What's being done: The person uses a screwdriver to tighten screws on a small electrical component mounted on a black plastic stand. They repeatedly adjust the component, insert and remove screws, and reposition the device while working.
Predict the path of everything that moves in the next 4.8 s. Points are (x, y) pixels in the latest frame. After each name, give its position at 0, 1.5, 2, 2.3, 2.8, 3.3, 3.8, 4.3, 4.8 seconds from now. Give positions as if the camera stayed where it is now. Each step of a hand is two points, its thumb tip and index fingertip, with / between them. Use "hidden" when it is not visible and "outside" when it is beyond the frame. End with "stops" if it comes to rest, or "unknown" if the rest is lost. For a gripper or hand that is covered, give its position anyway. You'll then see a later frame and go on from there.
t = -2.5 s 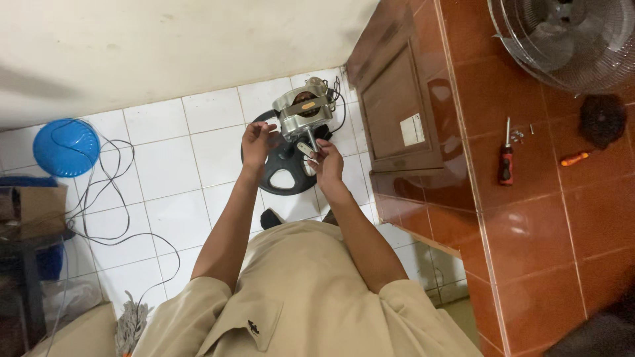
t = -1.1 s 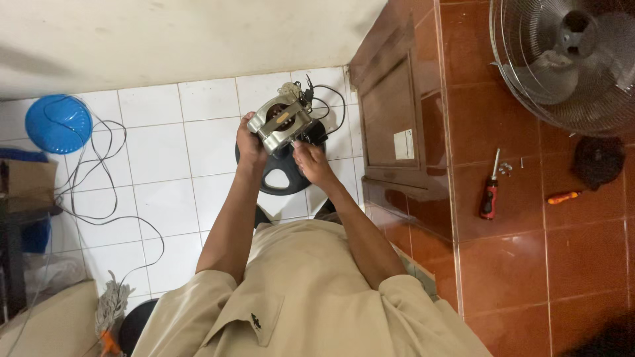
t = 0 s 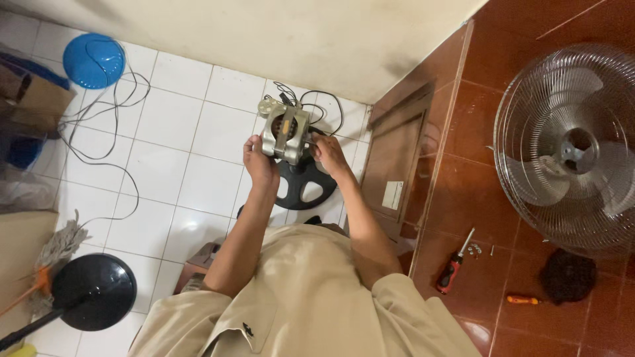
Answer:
metal fan motor on black stand: (287, 131) (321, 127) (306, 121) stops
left hand: (255, 136)/(257, 135) (289, 157)/(288, 156) (285, 147)/(286, 145) stops
right hand: (316, 134)/(320, 151) (321, 165)/(322, 165) (307, 154)/(311, 154) stops

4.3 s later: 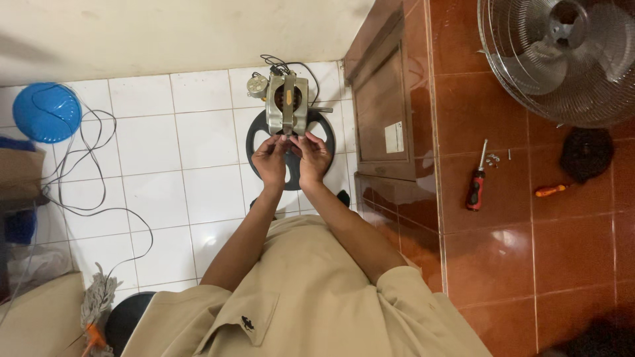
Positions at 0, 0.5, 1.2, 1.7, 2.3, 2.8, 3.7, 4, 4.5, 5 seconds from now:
left hand: (283, 138)/(283, 135) (284, 137)/(283, 135) (281, 138)/(281, 136) (276, 141)/(276, 138) (267, 145)/(266, 141) (279, 143)/(280, 140) stops
right hand: (303, 138)/(305, 134) (303, 138)/(307, 136) (300, 138)/(303, 135) (291, 140)/(294, 137) (289, 144)/(290, 140) (299, 145)/(299, 140) stops

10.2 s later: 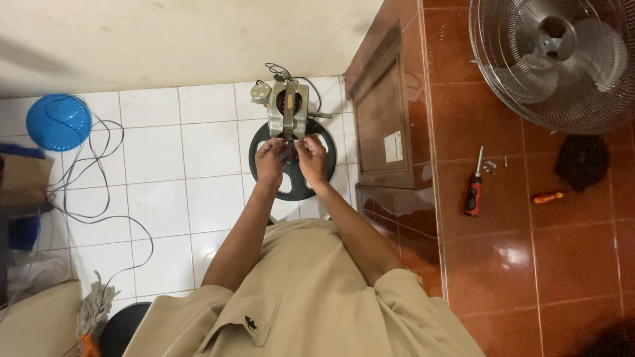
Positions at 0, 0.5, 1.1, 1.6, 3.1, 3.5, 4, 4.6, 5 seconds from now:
metal fan motor on black stand: (289, 108) (290, 108) (288, 107) (287, 107) (284, 105) (283, 106) (287, 113) (293, 113) (302, 115)
left hand: (279, 140)/(283, 141) (280, 140)/(282, 142) (280, 139)/(282, 142) (279, 139)/(283, 141) (290, 137)/(282, 137) (289, 138)/(283, 139) (276, 140)/(271, 128) (278, 136)/(276, 126) (281, 137)/(283, 125)
right hand: (296, 141)/(296, 141) (296, 140)/(297, 142) (295, 140)/(295, 137) (296, 140)/(296, 137) (325, 131)/(328, 128) (309, 105)/(313, 107) (299, 129)/(297, 139) (303, 128)/(299, 139) (306, 131)/(300, 142)

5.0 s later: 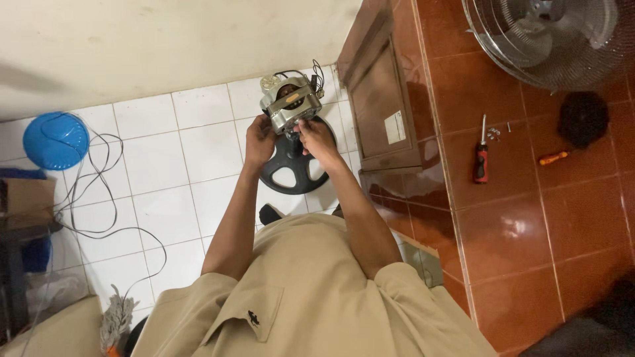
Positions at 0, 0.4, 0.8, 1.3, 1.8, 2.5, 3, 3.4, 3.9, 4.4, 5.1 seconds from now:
metal fan motor on black stand: (293, 103) (310, 117) (316, 122) (310, 118) (293, 115) (306, 122) stops
red and black screwdriver: (481, 156) (481, 156) (481, 156) (481, 156) (481, 156) (481, 156) (481, 156) (481, 156) (481, 156) outside outside
left hand: (276, 128)/(276, 116) (289, 139)/(292, 126) (294, 142)/(299, 129) (297, 142)/(295, 131) (291, 142)/(287, 132) (297, 163)/(301, 156) (313, 168)/(315, 170) (350, 169)/(352, 168) (439, 169)/(439, 169) (504, 163)/(501, 164) (511, 160)/(509, 161)
right hand: (300, 120)/(295, 132) (314, 137)/(307, 146) (322, 143)/(311, 150) (362, 144)/(356, 147) (386, 149)/(383, 153) (316, 164)/(316, 164) (331, 168)/(327, 169) (367, 169)/(363, 169) (454, 177)/(448, 175) (543, 172)/(542, 170) (530, 163)/(544, 163)

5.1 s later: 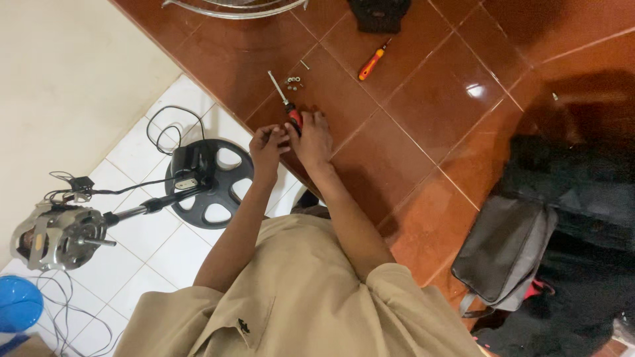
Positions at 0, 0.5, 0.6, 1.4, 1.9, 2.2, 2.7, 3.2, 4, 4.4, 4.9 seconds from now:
metal fan motor on black stand: (58, 235) (58, 235) (58, 235) (58, 235) (63, 218) (59, 219) (56, 221) (50, 222) (48, 222) (48, 222) (67, 219)
red and black screwdriver: (291, 109) (268, 123) (248, 136) (150, 241) (146, 244) (145, 242) (139, 243) (137, 242) (130, 248) (132, 247) (130, 253)
left hand: (277, 128)/(279, 128) (251, 145)/(255, 144) (237, 154)/(241, 154) (106, 251)/(111, 248) (78, 247)/(50, 241) (77, 247)/(55, 239) (73, 248)/(59, 242) (65, 249)/(52, 243) (62, 248)/(51, 240) (62, 250)/(48, 241) (60, 244)/(70, 241)
right hand: (288, 124)/(303, 113) (264, 137)/(272, 132) (245, 151)/(252, 143) (142, 254)/(149, 250) (132, 260)/(138, 255) (129, 259)/(138, 254) (122, 261)/(130, 256) (119, 260)/(125, 253) (110, 273)/(120, 256) (109, 270)/(123, 257) (104, 271)/(124, 261)

